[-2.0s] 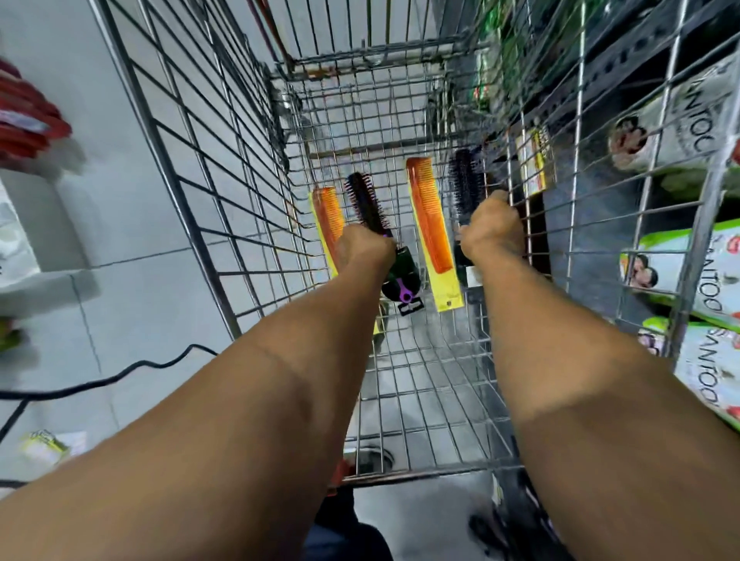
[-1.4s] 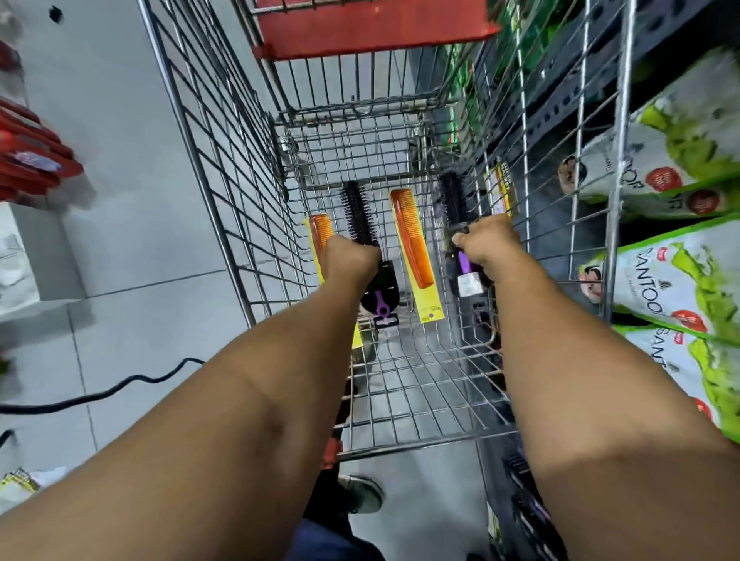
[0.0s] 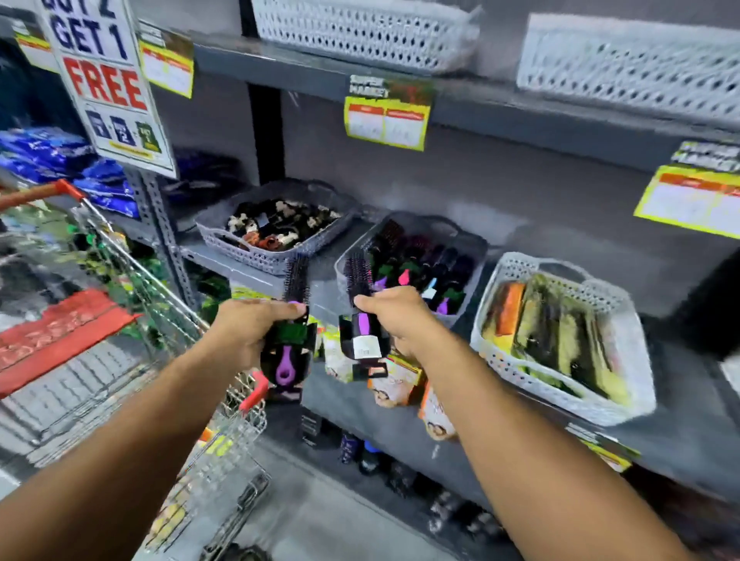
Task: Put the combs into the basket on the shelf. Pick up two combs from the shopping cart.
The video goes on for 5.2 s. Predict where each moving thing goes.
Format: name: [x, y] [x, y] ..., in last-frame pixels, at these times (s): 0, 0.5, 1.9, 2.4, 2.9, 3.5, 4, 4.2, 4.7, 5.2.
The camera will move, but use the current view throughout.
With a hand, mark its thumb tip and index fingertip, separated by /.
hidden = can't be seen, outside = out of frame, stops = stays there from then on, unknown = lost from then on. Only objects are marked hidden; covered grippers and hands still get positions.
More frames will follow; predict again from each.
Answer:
black and purple hairbrush with green band: [290, 324] [443, 299] [437, 275] [431, 278] [431, 276] [431, 276] hidden hidden hidden hidden
black and purple hairbrush with white label: [362, 315] [517, 311] [460, 274] [451, 278] [454, 278] [454, 278] hidden hidden hidden hidden
orange comb on yellow card: [213, 441] [213, 441] [213, 441] [213, 441] [213, 441] [213, 441] [213, 441] [213, 441] [213, 441] [118, 466]
left hand: [313, 313]/[302, 312] [453, 296]/[450, 288] [437, 271]/[427, 262] [428, 273]/[426, 273] [424, 245]/[414, 249] [255, 215]/[232, 194] [66, 322]/[21, 302] [66, 364]/[29, 357] [131, 450]/[99, 462] [143, 490]/[126, 498]
right hand: [360, 303]/[366, 312] [502, 294]/[516, 309] [465, 286]/[470, 279] [464, 284]/[465, 283] [466, 268]/[472, 263] [322, 230]/[340, 206] [166, 301]/[167, 266] [154, 341]/[150, 311] [182, 404]/[186, 391] [202, 433]/[212, 417]

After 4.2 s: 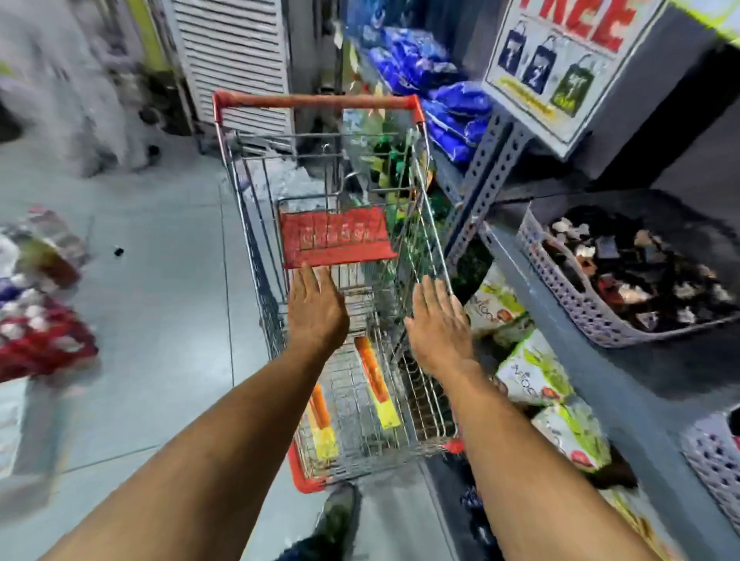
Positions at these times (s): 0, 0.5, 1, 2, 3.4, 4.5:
orange comb on yellow card: [320, 419] [320, 419] [307, 414] [311, 406] [372, 358] outside
orange comb on yellow card: [376, 379] [376, 379] [372, 377] [376, 376] [439, 367] outside
left hand: [336, 292]/[316, 267] [328, 372]/[305, 361] [318, 408]/[305, 400] [325, 399]/[324, 405] [374, 392]/[387, 383] outside
right hand: [406, 317]/[418, 283] [380, 365]/[387, 352] [377, 394]/[390, 384] [381, 391]/[386, 382] [445, 396]/[436, 392] outside

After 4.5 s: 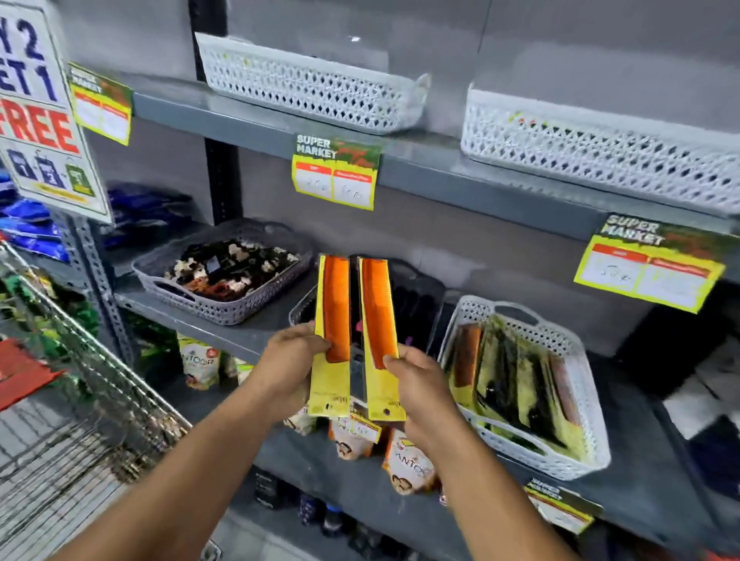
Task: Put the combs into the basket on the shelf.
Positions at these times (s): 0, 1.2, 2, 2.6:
orange comb on yellow card: [333, 335] [506, 351] [504, 355] [513, 368]
orange comb on yellow card: [379, 335] [544, 367] [537, 365] [543, 360]
left hand: [328, 346]/[343, 337] [519, 365]/[508, 363] [502, 371]/[495, 365] [496, 349]/[493, 328]
right hand: [385, 356]/[372, 354] [545, 388]/[559, 360] [534, 394]/[533, 387] [533, 379]/[541, 349]

